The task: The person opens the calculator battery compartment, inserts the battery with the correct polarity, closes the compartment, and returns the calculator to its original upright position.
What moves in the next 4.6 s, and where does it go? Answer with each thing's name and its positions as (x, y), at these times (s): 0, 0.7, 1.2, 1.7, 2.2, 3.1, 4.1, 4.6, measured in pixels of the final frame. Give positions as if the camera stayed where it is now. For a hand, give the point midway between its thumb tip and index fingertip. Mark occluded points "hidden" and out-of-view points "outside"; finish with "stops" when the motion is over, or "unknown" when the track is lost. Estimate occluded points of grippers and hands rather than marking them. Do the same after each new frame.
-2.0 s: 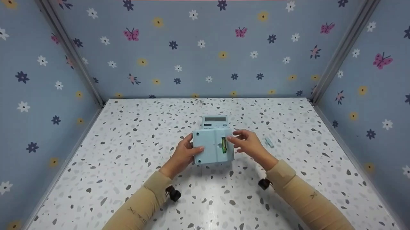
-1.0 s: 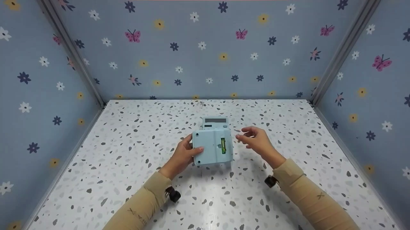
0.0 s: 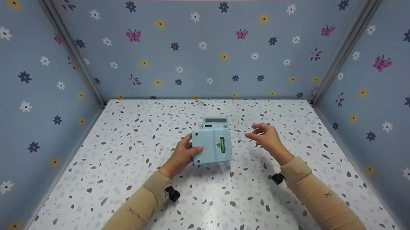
right hand: (244, 128) (250, 125) (256, 126) (260, 127) (262, 129) (263, 136) (262, 141) (261, 142)

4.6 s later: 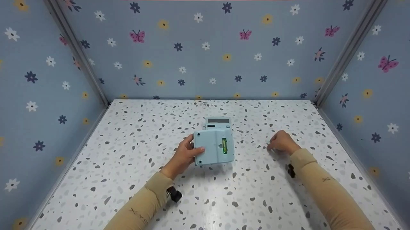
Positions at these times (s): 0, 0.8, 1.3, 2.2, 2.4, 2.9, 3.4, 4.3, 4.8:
small light blue battery cover: (271, 146) (268, 139) (265, 136) (257, 134) (255, 135) (249, 138) (243, 141) (230, 141) (229, 141)
right hand: (264, 143) (261, 134) (258, 132) (249, 131) (248, 131) (243, 134) (237, 137) (226, 139) (222, 138)

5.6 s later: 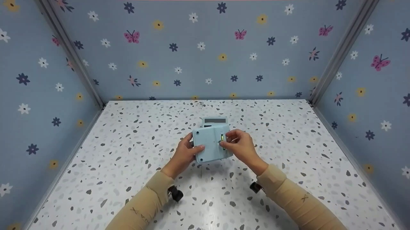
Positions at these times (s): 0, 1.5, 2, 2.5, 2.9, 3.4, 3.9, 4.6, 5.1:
light blue calculator: (213, 144) (212, 145) (214, 145) (215, 145) (215, 147) (214, 148) (216, 147) (220, 147) (222, 146)
left hand: (199, 135) (198, 136) (200, 136) (204, 139) (205, 140) (205, 143) (209, 147) (213, 154) (215, 154)
right hand: (218, 137) (220, 135) (221, 136) (223, 138) (224, 139) (226, 137) (230, 134) stops

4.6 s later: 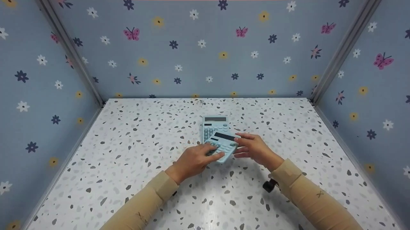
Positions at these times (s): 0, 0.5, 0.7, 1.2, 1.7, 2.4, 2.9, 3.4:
light blue calculator: (220, 146) (222, 145) (224, 146) (224, 152) (222, 158) (219, 165) stops
left hand: (213, 153) (215, 153) (216, 156) (206, 136) (205, 135) (201, 143) (201, 146) (201, 146)
right hand: (230, 134) (232, 133) (233, 133) (233, 134) (228, 139) (223, 145) (224, 148) (223, 149)

